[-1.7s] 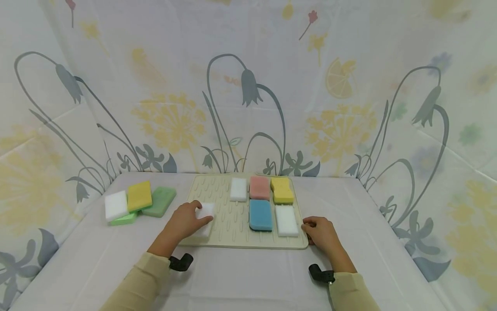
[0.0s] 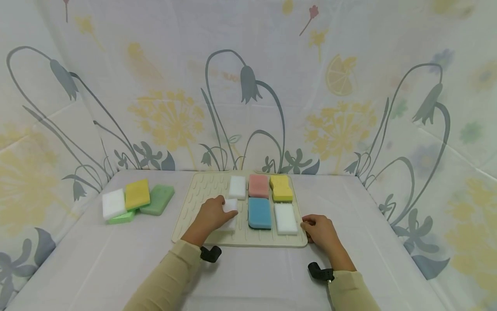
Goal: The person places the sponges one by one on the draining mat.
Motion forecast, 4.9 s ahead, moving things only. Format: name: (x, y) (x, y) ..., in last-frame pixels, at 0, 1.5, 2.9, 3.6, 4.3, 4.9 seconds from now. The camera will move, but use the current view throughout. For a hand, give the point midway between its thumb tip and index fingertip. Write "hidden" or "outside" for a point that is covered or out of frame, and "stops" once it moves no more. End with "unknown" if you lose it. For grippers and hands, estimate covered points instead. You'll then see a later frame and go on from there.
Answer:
left hand: (233, 209) (242, 208) (205, 197) (162, 196) (152, 197) (151, 196)

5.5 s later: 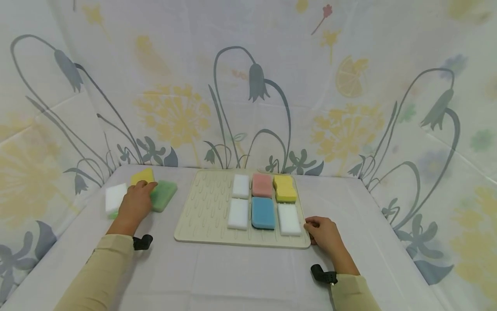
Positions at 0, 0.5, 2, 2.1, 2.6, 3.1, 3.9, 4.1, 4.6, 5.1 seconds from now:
yellow rectangular sponge: (143, 181) (155, 179) (199, 179) (201, 179) (210, 181) (218, 182) stops
left hand: (156, 188) (167, 188) (208, 189) (210, 189) (219, 190) (226, 192) (229, 193) (229, 193) (224, 191) (208, 190)

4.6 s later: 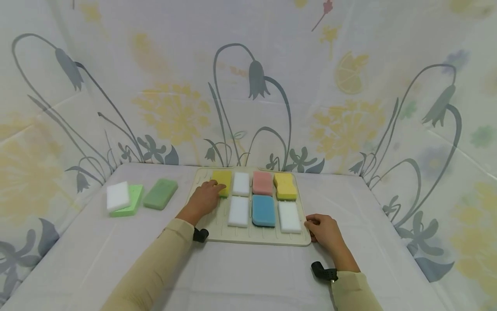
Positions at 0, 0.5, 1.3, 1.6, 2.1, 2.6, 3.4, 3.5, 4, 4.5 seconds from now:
dark green sponge: (161, 194) (161, 194) (161, 194) (161, 194) (161, 193) (161, 192) (165, 193) (166, 193) (172, 194) (180, 197)
left hand: (224, 189) (209, 188) (176, 189) (170, 191) (167, 193) (167, 194) (171, 194) (172, 193) (178, 195) (187, 198)

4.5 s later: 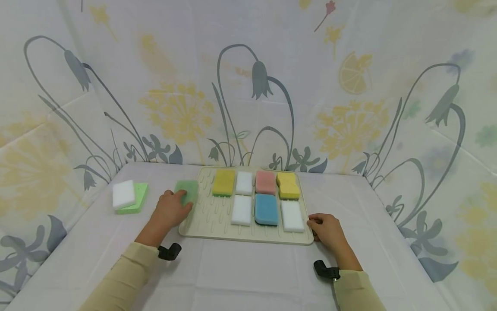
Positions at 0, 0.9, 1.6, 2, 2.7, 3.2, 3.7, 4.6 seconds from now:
dark green sponge: (184, 195) (202, 202) (213, 208) (218, 208) stops
left hand: (191, 197) (208, 206) (219, 211) (225, 213) (228, 215) (223, 209) (206, 203) (167, 193)

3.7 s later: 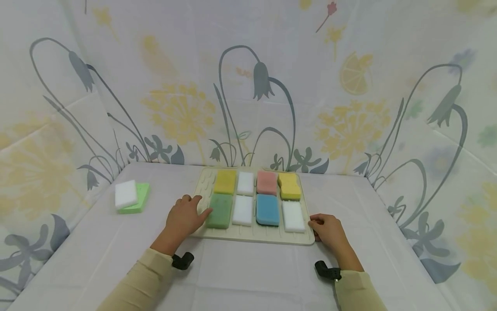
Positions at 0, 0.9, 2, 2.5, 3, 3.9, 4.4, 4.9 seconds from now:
white sponge: (126, 194) (126, 194) (126, 194) (125, 191) (126, 189) (146, 179) (162, 176) (176, 174)
left hand: (208, 203) (169, 192) (141, 193) (140, 195) (142, 194) (160, 186) (175, 183) (187, 182)

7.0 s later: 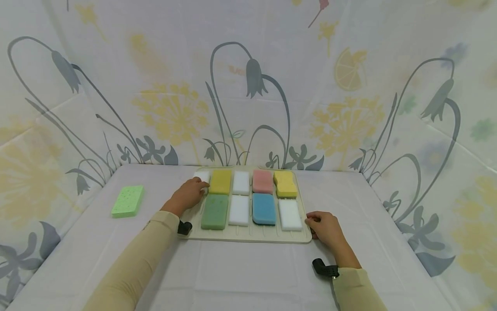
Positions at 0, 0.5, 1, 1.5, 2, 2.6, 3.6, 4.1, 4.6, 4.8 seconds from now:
left hand: (210, 188) (210, 189) (208, 188) (201, 188) (188, 189) (171, 191) (143, 198) (139, 201) stops

